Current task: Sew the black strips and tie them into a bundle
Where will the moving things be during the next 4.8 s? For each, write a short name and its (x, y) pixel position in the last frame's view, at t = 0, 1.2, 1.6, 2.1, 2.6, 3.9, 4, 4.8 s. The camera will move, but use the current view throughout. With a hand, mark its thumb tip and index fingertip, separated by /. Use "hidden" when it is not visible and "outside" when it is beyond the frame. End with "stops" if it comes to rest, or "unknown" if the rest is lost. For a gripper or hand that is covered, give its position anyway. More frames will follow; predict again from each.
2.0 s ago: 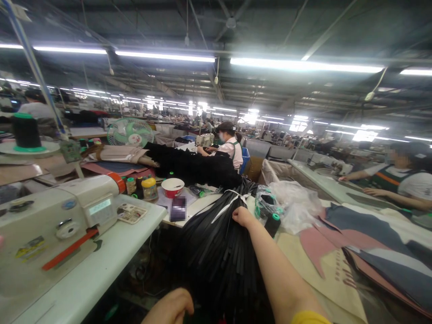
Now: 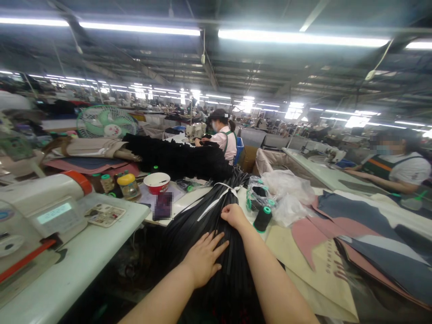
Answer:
white fabric tie strip: (227, 188) (227, 188) (227, 188) (227, 188) (228, 189) (233, 193) (234, 194) (226, 194)
bundle of black strips: (216, 238) (214, 233) (214, 230) (213, 232) (219, 228) (227, 214) stops
left hand: (217, 265)/(228, 242) (204, 247)/(202, 248) (193, 268)/(194, 266) (193, 297)/(184, 300) (210, 246)/(196, 258) (230, 198)/(232, 187) (231, 197)/(234, 188) (230, 186)/(233, 188)
right hand: (218, 213)/(222, 215) (212, 287)/(206, 284) (207, 291)/(202, 291) (212, 261)/(214, 271) (236, 195)/(236, 196) (239, 186)/(235, 188) (241, 185)/(235, 189) (233, 192)/(232, 188)

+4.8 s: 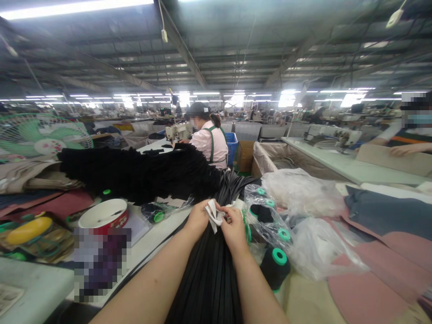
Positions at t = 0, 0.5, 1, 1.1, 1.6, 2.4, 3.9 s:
white fabric tie strip: (214, 214) (212, 214) (228, 213) (227, 214) (232, 219) (208, 242) (221, 232)
bundle of black strips: (209, 259) (209, 258) (211, 261) (213, 261) (213, 264) (213, 249) (214, 256)
left hand: (215, 208)/(219, 210) (214, 201)/(215, 209) (223, 219)/(225, 212) (224, 218)/(227, 215) (220, 215)/(227, 214) (215, 216)/(225, 215) (226, 216)/(225, 211)
right hand: (220, 215)/(219, 209) (220, 221)/(217, 212) (234, 207)/(225, 213) (231, 208)/(225, 216) (241, 207)/(237, 223) outside unknown

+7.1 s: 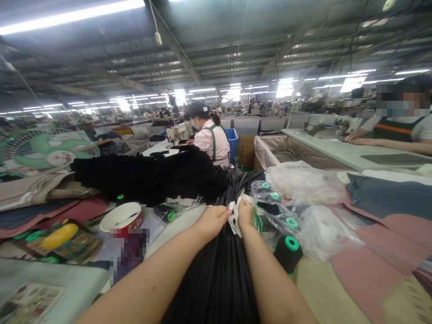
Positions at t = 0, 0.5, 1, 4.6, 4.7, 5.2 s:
white fabric tie strip: (234, 217) (231, 211) (237, 205) (244, 219) (246, 222) (245, 223)
left hand: (231, 210)/(223, 220) (228, 181)/(225, 193) (238, 184)/(244, 176) (228, 210)/(231, 209) stops

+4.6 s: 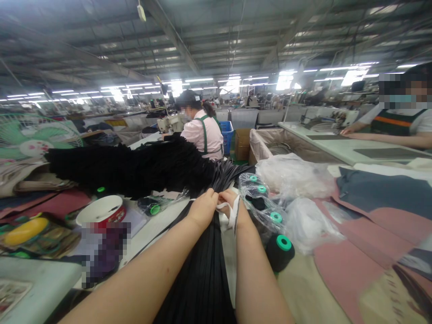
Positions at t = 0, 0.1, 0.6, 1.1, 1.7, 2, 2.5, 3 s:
white fabric tie strip: (229, 212) (231, 214) (230, 216) (228, 219) (225, 221) (225, 220) (223, 218) (221, 216)
left hand: (213, 202)/(216, 202) (212, 201)/(216, 202) (214, 202)/(219, 201) (213, 201)/(219, 202) (213, 200)/(218, 201) (213, 201)/(217, 201) (212, 200)/(212, 202) (211, 210)/(212, 214)

